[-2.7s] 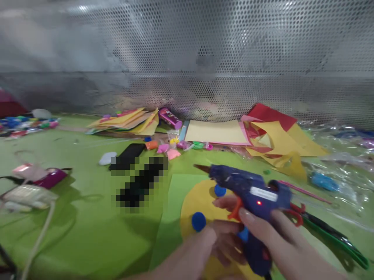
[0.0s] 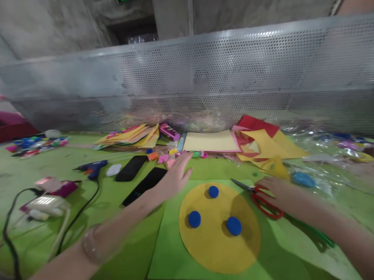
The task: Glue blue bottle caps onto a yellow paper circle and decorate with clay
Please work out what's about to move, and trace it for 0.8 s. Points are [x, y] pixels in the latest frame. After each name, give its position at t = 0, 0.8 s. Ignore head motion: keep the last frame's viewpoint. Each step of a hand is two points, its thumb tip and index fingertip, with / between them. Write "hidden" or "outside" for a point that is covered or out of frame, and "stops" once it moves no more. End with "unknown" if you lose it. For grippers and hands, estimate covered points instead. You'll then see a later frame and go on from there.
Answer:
left hand: [190, 168]/[193, 155] [192, 231]/[198, 217]
right hand: [258, 186]/[253, 188] [239, 237]/[228, 222]

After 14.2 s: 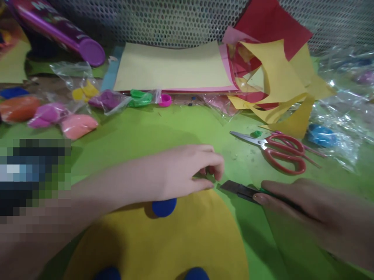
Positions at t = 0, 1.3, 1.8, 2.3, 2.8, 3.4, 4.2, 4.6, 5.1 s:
green utility knife: [269, 198] [268, 202] [281, 201] [294, 183] [294, 178] [290, 174] [286, 173] [325, 146] [343, 231]
yellow paper circle with blue caps on green sheet: [161, 253] [161, 253] [161, 253] [161, 253] [161, 253] [164, 264] [166, 257] [171, 257] outside
left hand: [212, 181]/[216, 183] [217, 193]/[220, 191] [235, 195]/[223, 195] [225, 145]/[216, 150] [176, 106]/[202, 78] [232, 255]/[242, 217] [229, 253]/[245, 200] [226, 244]/[235, 203] outside/[154, 208]
right hand: [261, 194]/[264, 210] [254, 197]/[267, 215] [268, 193]/[282, 217] [287, 184]/[281, 190] [285, 177]/[283, 187] [278, 179]/[280, 176] [278, 183]/[280, 175] [304, 164]/[305, 154] [297, 201]/[298, 186]

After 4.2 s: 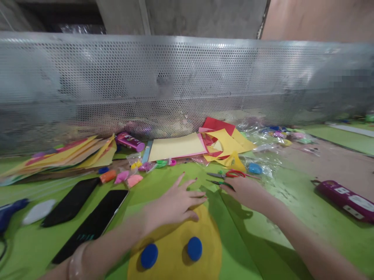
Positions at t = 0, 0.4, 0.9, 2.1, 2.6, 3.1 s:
green utility knife: [227, 185] [233, 169] [260, 209] [210, 208] [201, 221] [209, 221]
yellow paper circle with blue caps on green sheet: [175, 240] [178, 245] [186, 261] [177, 250] [174, 247] [179, 244]
left hand: [202, 221]/[209, 201] [202, 222]/[207, 204] [169, 220]/[170, 203] [173, 236]/[183, 221] [169, 255]/[182, 207] [163, 243]/[172, 238]
right hand: [224, 190]/[227, 188] [228, 178]/[231, 175] [235, 198]/[237, 192] [201, 209]/[201, 204] [202, 218]/[196, 214] [209, 218]/[201, 214]

